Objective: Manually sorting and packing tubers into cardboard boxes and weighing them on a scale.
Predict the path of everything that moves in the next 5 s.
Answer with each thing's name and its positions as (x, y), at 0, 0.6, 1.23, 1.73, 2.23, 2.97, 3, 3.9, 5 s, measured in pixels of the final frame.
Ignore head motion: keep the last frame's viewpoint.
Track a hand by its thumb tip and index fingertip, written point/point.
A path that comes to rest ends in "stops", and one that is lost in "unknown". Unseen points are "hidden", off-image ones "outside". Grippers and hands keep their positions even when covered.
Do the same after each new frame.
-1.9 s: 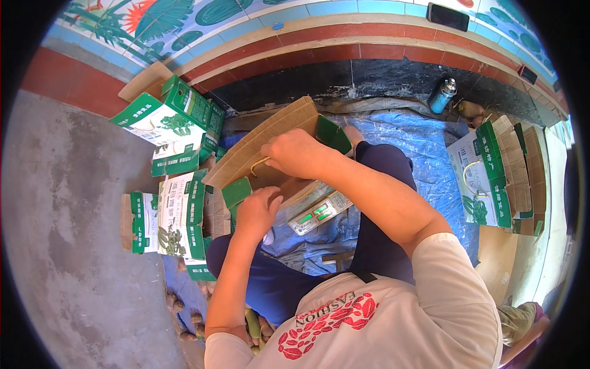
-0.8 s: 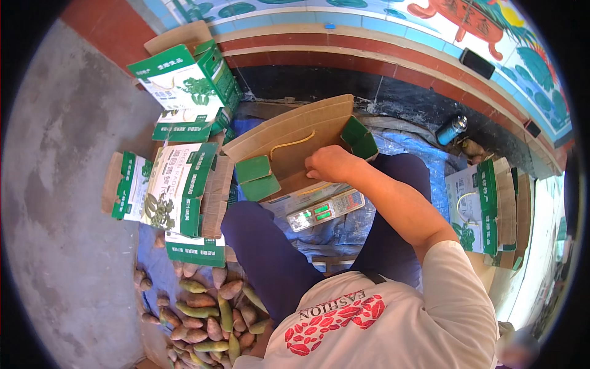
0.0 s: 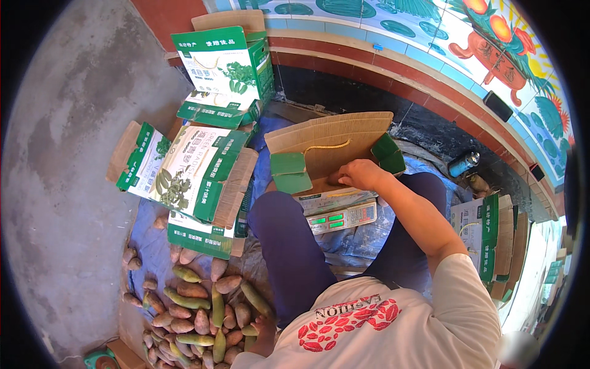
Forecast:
short green radish: (252, 329) (255, 296) (196, 215) (305, 154) (319, 168) (315, 179) stops
left hand: (272, 325)/(267, 318) (269, 302)/(252, 296) (207, 222)/(183, 213) (315, 168)/(302, 140) (325, 176)/(319, 162) (229, 254)/(223, 251) (234, 264)/(228, 261) (285, 329)/(280, 324) (291, 331)/(278, 323)
right hand: (343, 182)/(345, 178) (339, 182)/(341, 178) (338, 200)/(340, 193) (341, 193)/(339, 192) (337, 192)/(336, 192) (341, 190)/(340, 189) (341, 190)/(340, 189) (350, 186)/(349, 186) (354, 186)/(358, 184)

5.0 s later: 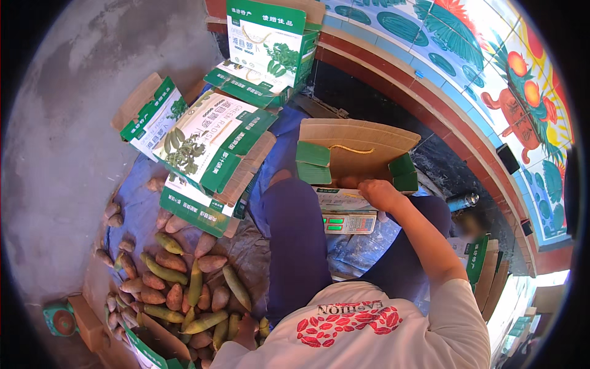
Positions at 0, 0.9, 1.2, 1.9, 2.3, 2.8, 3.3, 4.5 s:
large brown sweet potato: hidden (252, 323) (247, 289) (230, 272) (208, 219) (299, 157) (341, 163) (349, 179)
left hand: (258, 326)/(247, 315) (254, 322)/(251, 309) (257, 293)/(245, 279) (243, 272)/(241, 264) (225, 235)/(202, 215) (314, 172)/(302, 135) (355, 168)/(343, 145) (244, 303)/(238, 295)
right hand: (363, 193)/(366, 192) (360, 192)/(363, 191) (358, 193)/(360, 191) (353, 196)/(354, 193) stops

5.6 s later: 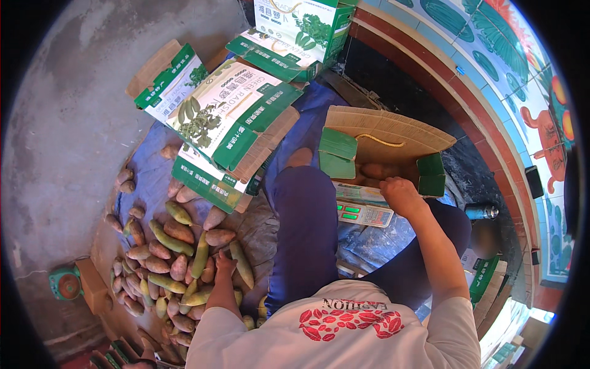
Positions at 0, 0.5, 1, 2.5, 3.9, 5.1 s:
long green radish: (242, 264) (233, 274) (264, 257) (236, 194) (381, 175) (381, 175)
left hand: (239, 262)/(220, 249) (236, 267)/(221, 256) (269, 252)/(251, 245) (224, 201)/(207, 193) (327, 137)/(325, 119) (252, 280)/(245, 275)
right hand: (390, 192)/(387, 191) (377, 191)/(375, 189) (391, 195)/(389, 193) (375, 191)/(374, 190) (369, 190)/(368, 188) (379, 190)/(384, 186)

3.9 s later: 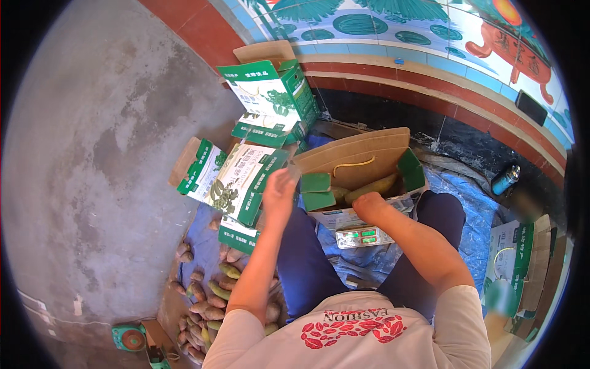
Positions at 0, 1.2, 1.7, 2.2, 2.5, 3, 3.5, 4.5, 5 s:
tapered reddish sweet potato: (258, 284) (258, 284) (258, 284) (258, 284) (263, 282) (275, 286) (286, 288) (274, 198) (344, 174)
left hand: (294, 182)/(289, 170) (298, 319)/(293, 316) (321, 335)/(318, 331) (280, 298)/(269, 290) (276, 291)/(262, 283) (279, 293)/(272, 290) (299, 292)/(286, 298) (273, 212)/(264, 202) (326, 171)/(312, 151)
right hand: (364, 210)/(364, 210) (370, 207)/(374, 202) (372, 206)/(374, 200) (375, 205)/(375, 199) (374, 207)/(374, 203) (376, 207)/(374, 202) (375, 207)/(372, 202) (374, 199)/(382, 194) (378, 194)/(383, 189)

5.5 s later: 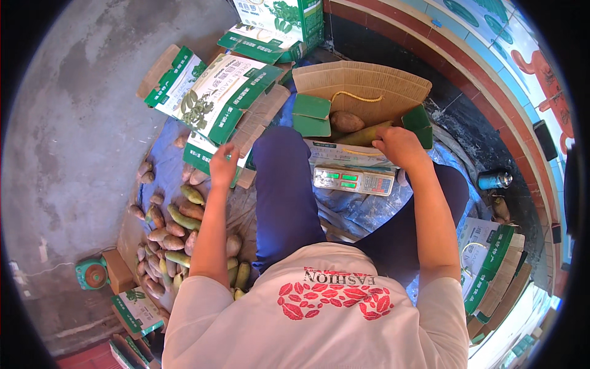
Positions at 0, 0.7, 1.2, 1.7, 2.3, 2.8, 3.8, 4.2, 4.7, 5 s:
oval brown sweet potato: (233, 245) (233, 245) (233, 245) (233, 245) (236, 243) (241, 250) (256, 111) (373, 146) stops
left hand: (239, 152)/(234, 146) (248, 246)/(243, 246) (251, 265)/(242, 259) (248, 261)/(237, 253) (248, 248)/(245, 233) (250, 248)/(247, 241) (241, 120)/(227, 109) (310, 95)/(294, 75) (231, 185)/(228, 186) (242, 241)/(237, 242)
right hand: (378, 144)/(385, 141) (367, 146)/(376, 145) (369, 149)/(373, 144) (379, 149)/(381, 142) (404, 130)/(406, 127) (426, 114)/(426, 112) (398, 141)/(402, 142) stops

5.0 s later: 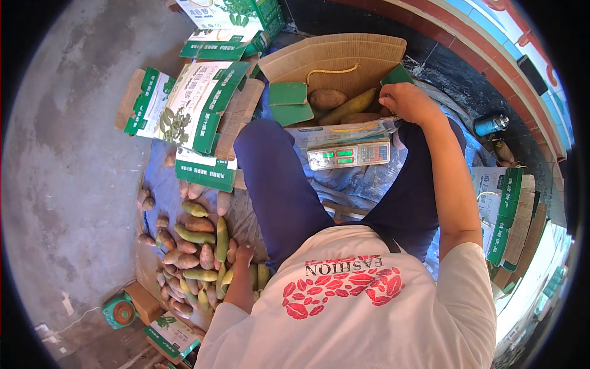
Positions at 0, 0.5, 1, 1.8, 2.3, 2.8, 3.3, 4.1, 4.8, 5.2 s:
green radish with thin root: hidden hidden hidden hidden hidden (250, 230) (211, 116) (336, 110) stops
left hand: (254, 242)/(250, 244) (282, 263)/(277, 258) (293, 275)/(289, 270) (288, 287)/(286, 285) (287, 290)/(285, 284) (249, 236)/(238, 225) (194, 146)/(170, 137) (241, 118)/(236, 110) (257, 231)/(253, 232) (267, 251)/(265, 252)
right hand: (385, 102)/(388, 100) (387, 95)/(388, 91) (395, 89)/(397, 87) (396, 85)/(397, 82) (390, 84)/(392, 82) (392, 85)/(394, 82) (392, 88)/(394, 84) (390, 89)/(390, 86) (383, 91)/(385, 88) (381, 93)/(384, 91)

